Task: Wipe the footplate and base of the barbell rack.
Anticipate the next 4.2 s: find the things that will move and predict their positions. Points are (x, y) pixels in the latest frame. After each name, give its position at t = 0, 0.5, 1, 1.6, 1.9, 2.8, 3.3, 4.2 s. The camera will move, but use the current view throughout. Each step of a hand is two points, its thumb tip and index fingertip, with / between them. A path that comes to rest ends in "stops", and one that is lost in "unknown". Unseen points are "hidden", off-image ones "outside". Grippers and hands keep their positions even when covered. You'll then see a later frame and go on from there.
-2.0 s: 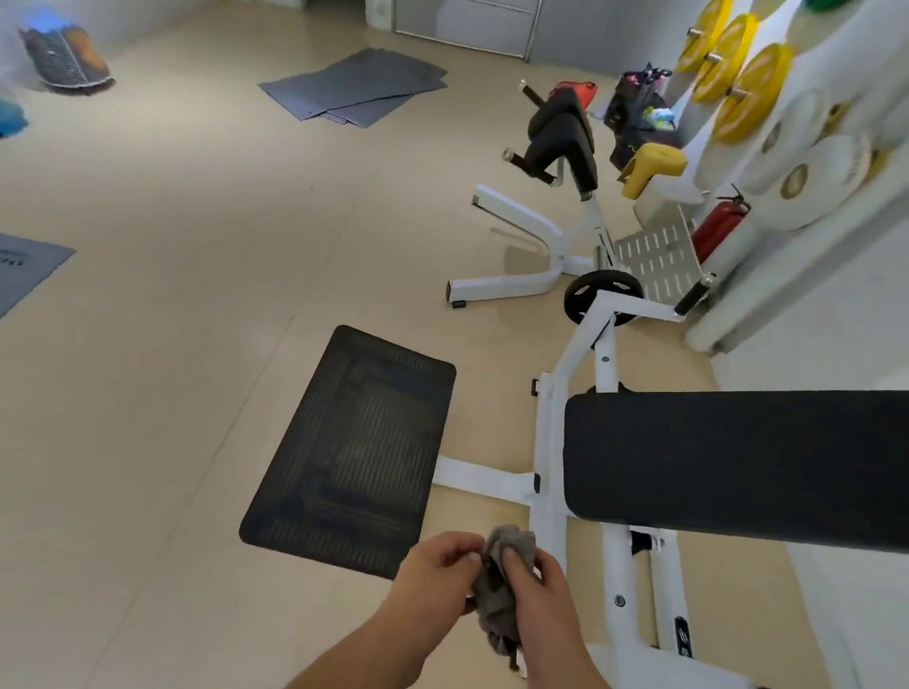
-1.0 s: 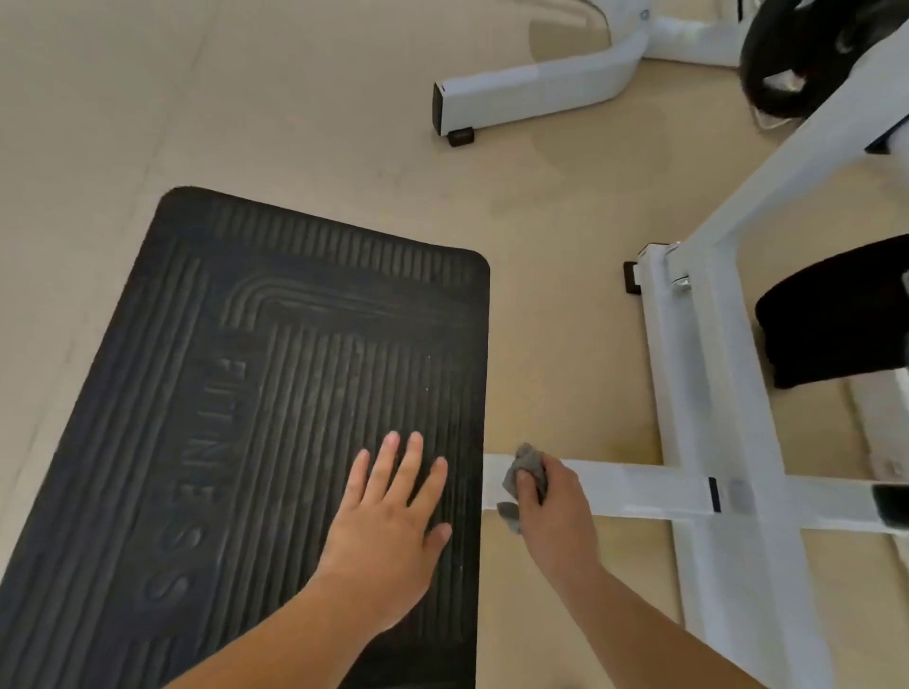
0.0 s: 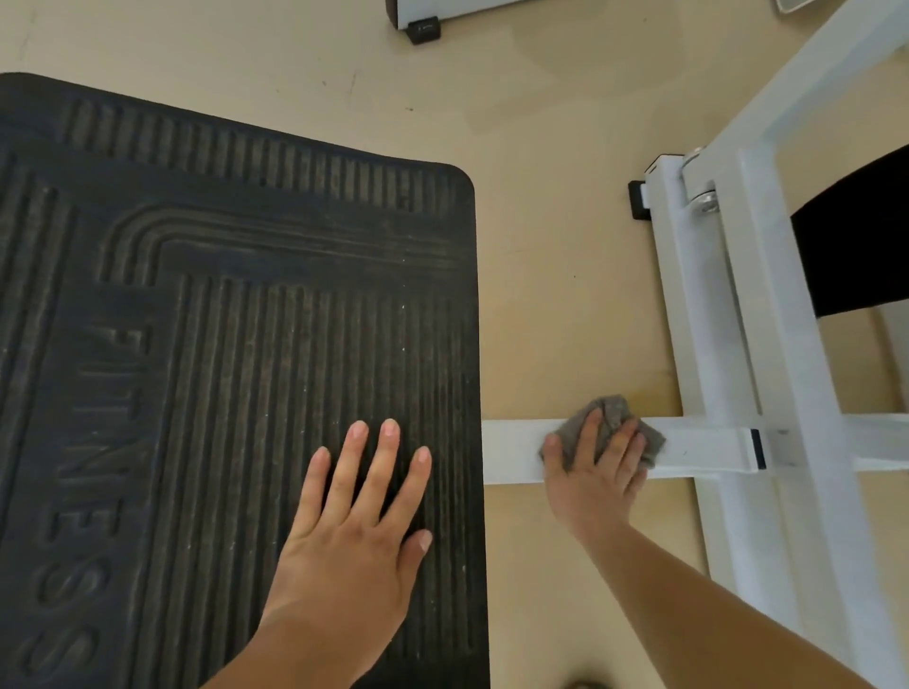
gray cleaning cloth: (606, 436) (576, 438) (582, 471) hidden hidden outside outside outside
left hand: (413, 534)/(405, 458) (413, 536)/(403, 461) (437, 526)/(424, 429) unknown
right hand: (553, 441)/(596, 410) (531, 464)/(563, 423) (590, 471)/(575, 472) unknown

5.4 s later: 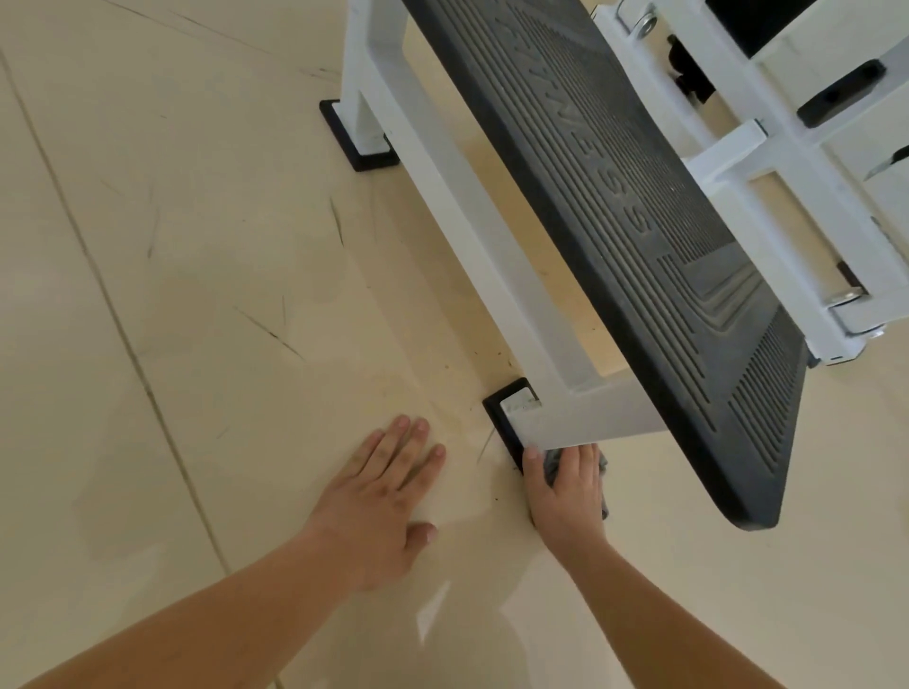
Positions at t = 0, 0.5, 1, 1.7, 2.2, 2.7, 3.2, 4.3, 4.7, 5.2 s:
gray cleaning cloth: (568, 475) (466, 527) (481, 424) (528, 318) (498, 297) (566, 381) (586, 392) (509, 285) (513, 258) (541, 327)
left hand: (436, 514)/(440, 439) (463, 472)/(475, 435) (485, 409)/(481, 389) (545, 326)/(509, 286) (514, 295)/(464, 269) (605, 400)/(548, 352) (634, 411)/(563, 366) (535, 311)/(522, 255) (515, 291)/(515, 235) (555, 360)/(547, 298)
right hand: (533, 452)/(557, 427) (477, 484)/(465, 443) (502, 453)/(476, 386) (596, 260)/(577, 200) (591, 261)/(569, 201) (602, 252)/(575, 197) (601, 254)/(573, 197) (541, 156)/(524, 133) (544, 166)/(525, 120) (550, 168)/(523, 131)

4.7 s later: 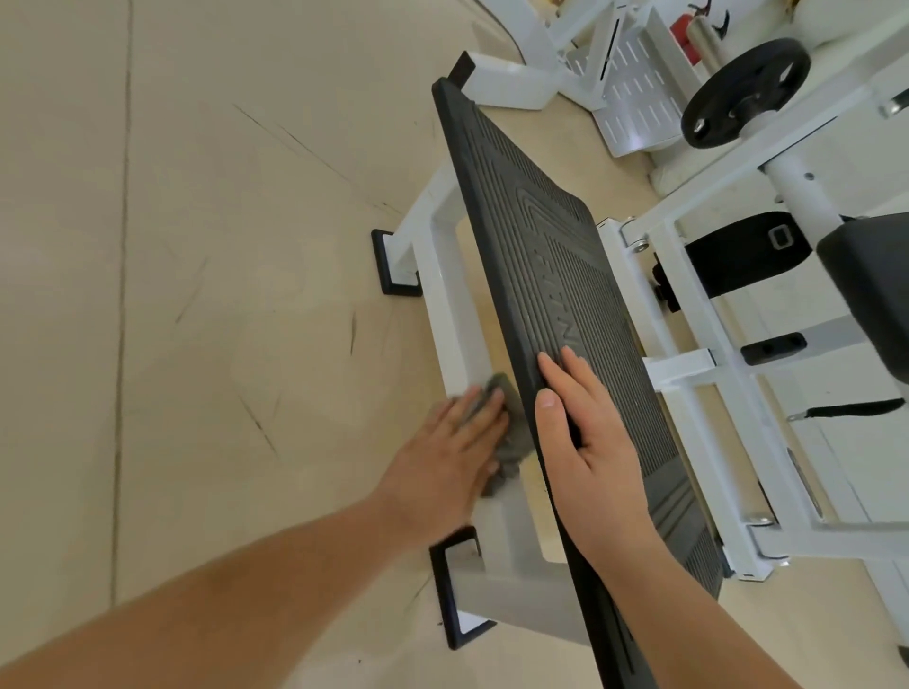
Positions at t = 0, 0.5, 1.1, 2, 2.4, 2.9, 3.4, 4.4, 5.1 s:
gray cleaning cloth: (497, 430) (505, 504) (486, 432) (491, 476) (468, 403) (471, 438) (470, 405) (449, 310) (456, 338)
left hand: (491, 460)/(503, 411) (510, 539)/(517, 478) (514, 475)/(492, 419) (522, 519)/(514, 454) (503, 441)/(507, 384) (516, 492)/(538, 445) (503, 440)/(511, 396) (479, 347)/(469, 291) (491, 372)/(464, 315)
right hand: (546, 400)/(540, 355) (550, 402)/(537, 364) (547, 399)/(534, 363) (546, 396)/(536, 360) (551, 397)/(539, 360) (552, 396)/(539, 357) (549, 401)/(538, 363) (489, 240)/(486, 207) (489, 240)/(485, 209)

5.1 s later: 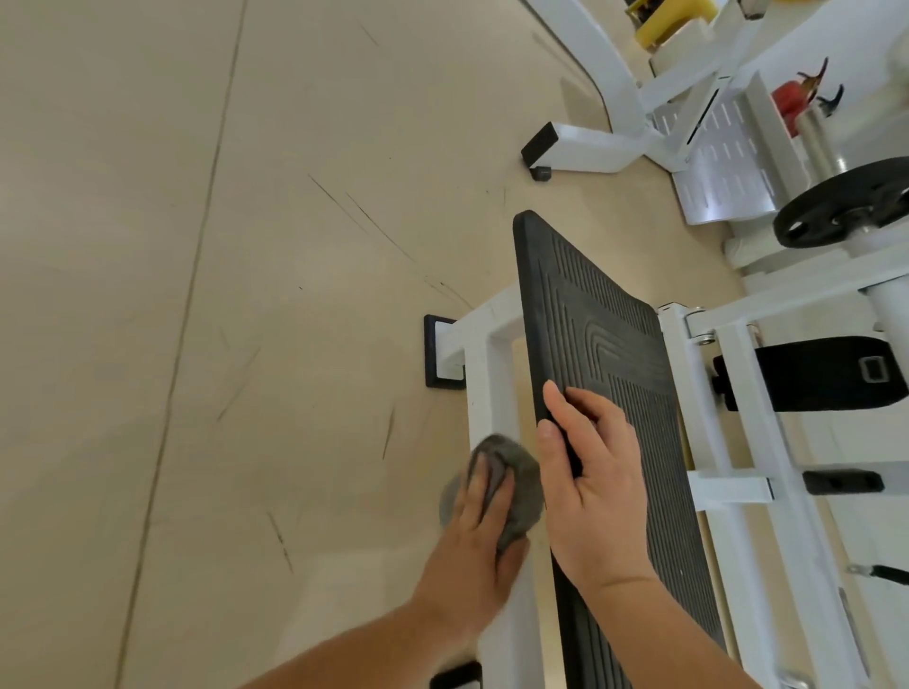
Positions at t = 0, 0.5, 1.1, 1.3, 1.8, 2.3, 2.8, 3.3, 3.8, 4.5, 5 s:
gray cleaning cloth: (496, 487) (484, 475) (482, 367) (482, 375) (485, 394) (479, 409) (454, 336) (447, 348) (459, 352) (427, 333) (427, 345)
left hand: (527, 534)/(508, 465) (519, 511)/(471, 455) (511, 394)/(468, 333) (516, 404)/(485, 351) (515, 423)/(475, 371) (507, 426)/(470, 380) (484, 329)/(464, 298) (474, 333)/(454, 311) (464, 353)/(457, 327) (439, 345)/(437, 311) (441, 367)/(435, 328)
right hand: (550, 429)/(551, 386) (547, 429)/(548, 385) (534, 308)/(531, 291) stops

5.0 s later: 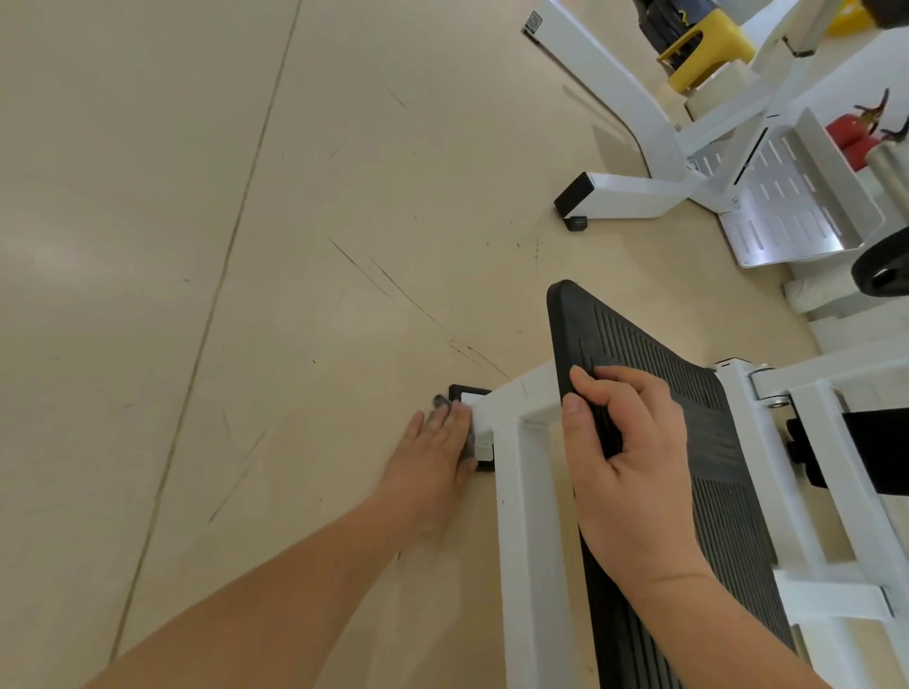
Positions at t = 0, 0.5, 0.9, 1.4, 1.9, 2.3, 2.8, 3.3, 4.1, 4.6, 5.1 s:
gray cleaning cloth: (452, 423) (444, 507) (374, 551) (390, 474) (465, 286) (463, 300) (455, 353) (460, 355) (449, 358) (460, 357) (467, 345)
left hand: (467, 450)/(461, 403) (439, 487)/(456, 439) (370, 471)/(406, 471) (416, 389)/(431, 351) (475, 266)/(497, 265) (470, 282)/(474, 297) (468, 393)/(478, 410) (477, 389)/(505, 399) (474, 391)/(502, 393) (482, 397)/(510, 396) (479, 336)/(498, 344)
right hand: (575, 405)/(569, 377) (576, 404)/(571, 378) (569, 409)/(569, 371) (592, 353)/(598, 319) (580, 295)/(569, 293) (595, 282)/(586, 284) (582, 285)/(575, 294) (582, 284)/(575, 293) (590, 279)/(584, 293) (591, 277)/(583, 292) (619, 254)/(593, 275)

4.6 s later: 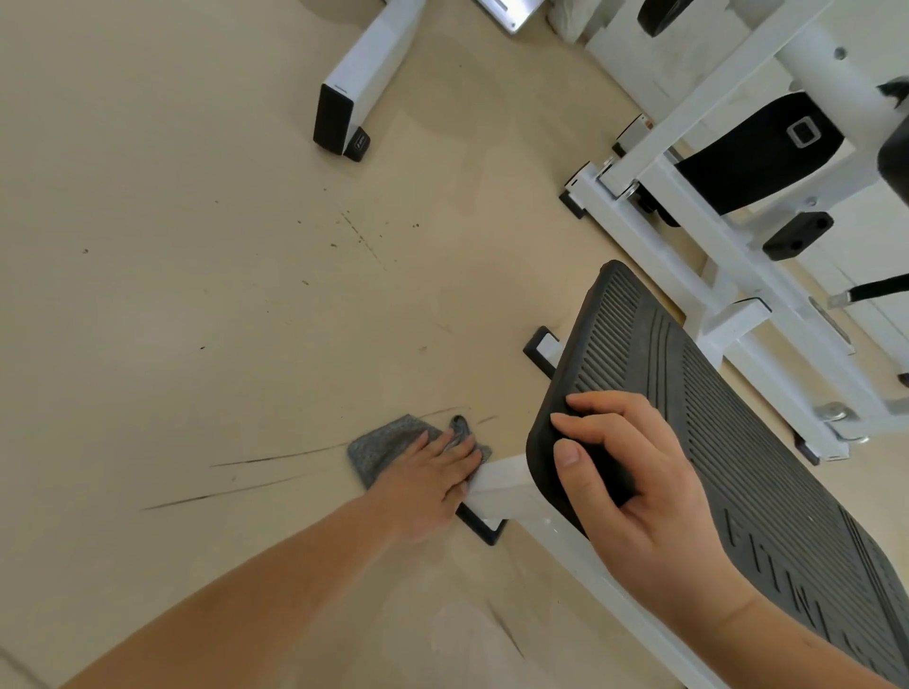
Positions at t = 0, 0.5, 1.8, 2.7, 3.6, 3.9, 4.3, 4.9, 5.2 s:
gray cleaning cloth: (408, 449) (420, 464) (547, 203) (531, 318) (528, 326) (528, 325) (529, 318) (535, 337) (536, 331)
left hand: (467, 476)/(480, 440) (424, 445)/(444, 429) (508, 145)/(518, 139) (482, 259)/(515, 241) (473, 260)/(513, 239) stops
right hand: (573, 443)/(553, 428) (588, 400)/(558, 416) (569, 195)/(572, 170) (537, 317)/(546, 315) (527, 334)/(543, 323) (546, 333)/(556, 314) (516, 317)/(546, 308) (520, 349)/(549, 330) (526, 343)/(553, 325)

